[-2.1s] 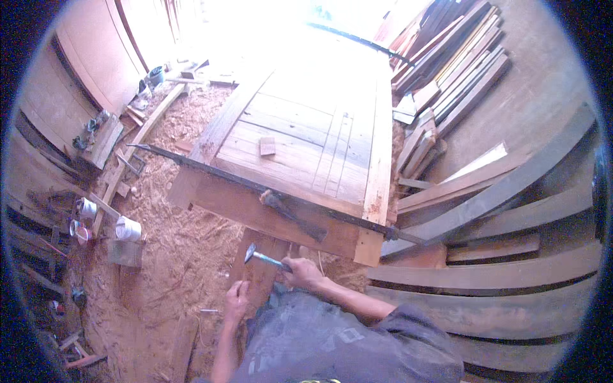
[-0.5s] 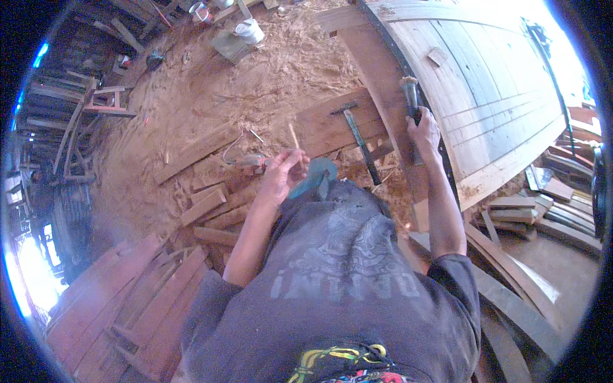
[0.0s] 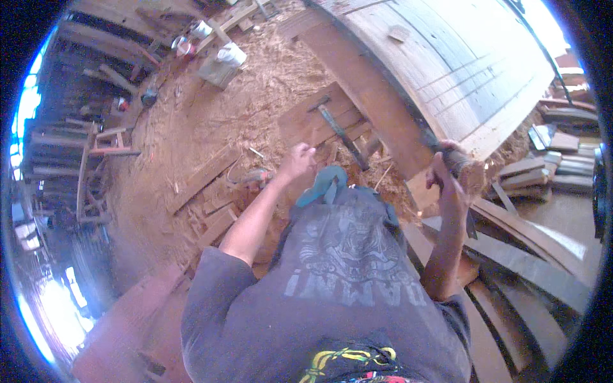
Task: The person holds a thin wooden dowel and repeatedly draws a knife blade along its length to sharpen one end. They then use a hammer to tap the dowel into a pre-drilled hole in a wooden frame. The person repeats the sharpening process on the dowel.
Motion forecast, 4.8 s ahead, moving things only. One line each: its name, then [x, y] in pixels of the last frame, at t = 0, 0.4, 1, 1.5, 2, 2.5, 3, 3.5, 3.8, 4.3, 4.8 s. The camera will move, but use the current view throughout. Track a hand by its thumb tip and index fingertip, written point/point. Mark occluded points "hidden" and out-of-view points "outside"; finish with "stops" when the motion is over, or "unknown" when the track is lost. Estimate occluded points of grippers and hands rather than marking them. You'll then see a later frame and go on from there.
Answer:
wide-bladed chisel with dark handle: [454, 165] [420, 184] [414, 179] [365, 181] [338, 169] [325, 173] [322, 176] [322, 182] [322, 182] [322, 184] [321, 177]
thin wooden dowel: [264, 157] [256, 167] [316, 153] [315, 148] [316, 152] [317, 152] [317, 151] [318, 151] [318, 153] [320, 153] [323, 151]
left hand: [309, 151]/[306, 156] [259, 170]/[263, 178] [311, 156]/[315, 163] [312, 151]/[319, 158] [313, 152]/[320, 159] [314, 154]/[321, 159] [315, 152]/[321, 156] [316, 152]/[320, 157] [316, 153]/[319, 160] [318, 154]/[321, 160] [322, 152]/[324, 160]
right hand: [433, 157]/[438, 146] [422, 197]/[414, 184] [393, 194]/[421, 179] [352, 193]/[377, 179] [320, 194]/[344, 179] [315, 194]/[331, 180] [313, 192]/[328, 180] stops

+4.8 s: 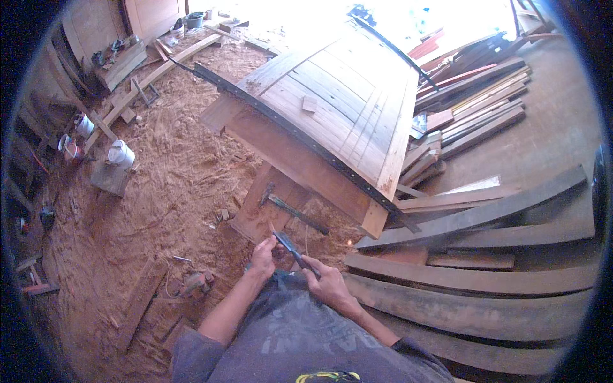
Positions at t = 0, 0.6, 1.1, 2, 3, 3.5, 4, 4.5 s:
thin wooden dowel: [274, 235] [276, 235] [277, 237] [276, 243] [278, 247] [279, 241] [278, 244] [280, 247]
left hand: [274, 237]/[279, 242] [273, 237]/[280, 240] [272, 239]/[278, 244] [276, 245]/[281, 252] stops
right hand: [307, 274]/[306, 260] [309, 275]/[306, 259] [308, 271]/[306, 257] [310, 275]/[307, 262] [308, 275]/[306, 260] [311, 283]/[310, 267] [308, 278]/[306, 261] [296, 268]/[294, 253]

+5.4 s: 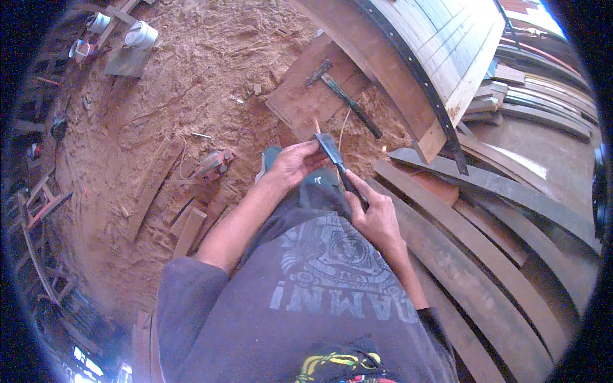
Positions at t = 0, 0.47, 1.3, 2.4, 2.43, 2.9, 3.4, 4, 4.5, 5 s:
wide-bladed chisel with dark handle: [342, 171] [337, 155] [343, 149] [350, 144] [351, 145] [351, 161] [349, 162] [337, 150] [345, 164] [338, 153]
thin wooden dowel: [318, 129] [320, 138] [334, 135] [330, 109] [331, 109] [320, 124] [320, 134] [321, 132] [320, 132] [323, 138]
left hand: [315, 140]/[323, 140] [314, 141]/[320, 140] [332, 133]/[336, 134] [335, 109]/[339, 114] [334, 108]/[339, 114] [319, 136]/[325, 135] stops
right hand: [348, 194]/[349, 171] [344, 175]/[345, 157] [353, 167]/[349, 152] [349, 152]/[342, 138] [349, 153]/[343, 140] [359, 178]/[357, 158] [358, 181]/[357, 162] [343, 169]/[343, 149] [350, 182]/[349, 162] [343, 176]/[343, 156]

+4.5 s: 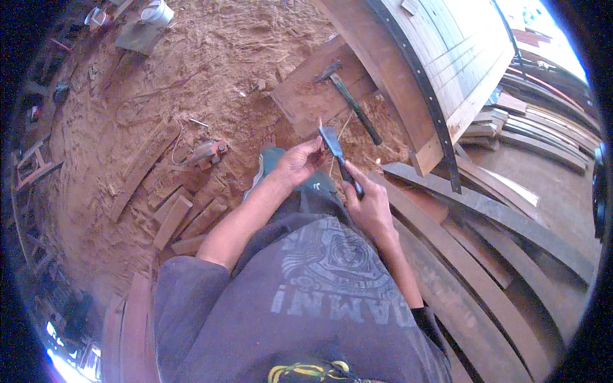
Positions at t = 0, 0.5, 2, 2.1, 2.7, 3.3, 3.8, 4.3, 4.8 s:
wide-bladed chisel with dark handle: [343, 165] [337, 153] [338, 165] [338, 166] [337, 168] [339, 157] [338, 157] [333, 153] [332, 160]
right hand: [345, 183]/[347, 163] [339, 176]/[341, 157] [340, 187]/[343, 165] [340, 187]/[344, 165] [340, 189]/[342, 168] [341, 179]/[344, 158] [339, 182]/[341, 161] [333, 169]/[338, 150] [334, 182]/[337, 159]

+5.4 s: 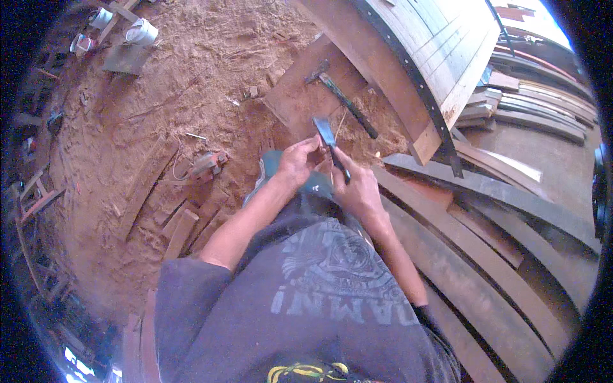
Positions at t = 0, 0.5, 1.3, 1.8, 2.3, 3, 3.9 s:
wide-bladed chisel with dark handle: [333, 152] [334, 151] [337, 166] [334, 149] [346, 119] [331, 168] [328, 171]
thin wooden dowel: [320, 139] [321, 139] [319, 127] [315, 137] [317, 164] [307, 130] [308, 130]
left hand: [315, 137]/[320, 138] [316, 138]/[321, 141] [315, 137]/[322, 142] [314, 143]/[316, 145] [312, 172]/[311, 165] [303, 141]/[311, 141] [302, 143]/[310, 143]
right hand: [336, 171]/[338, 153] [337, 172]/[339, 152] [337, 181]/[339, 160] [335, 167]/[342, 149] [327, 145]/[337, 137] [335, 190]/[339, 169] [335, 195]/[337, 173]

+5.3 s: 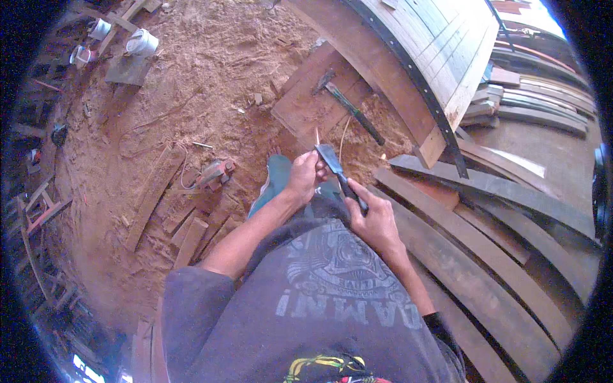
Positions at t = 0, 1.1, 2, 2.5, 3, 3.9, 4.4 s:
wide-bladed chisel with dark handle: [343, 180] [330, 156] [337, 173] [330, 158] [340, 161] [359, 176] [336, 178]
thin wooden dowel: [318, 140] [318, 143] [321, 144] [318, 148] [318, 157] [311, 142] [312, 137]
right hand: [346, 192]/[349, 174] [334, 178]/[337, 159] [338, 187]/[341, 166] [332, 178]/[336, 158] [343, 178]/[350, 159] [358, 207]/[370, 183] [340, 203]/[346, 183]

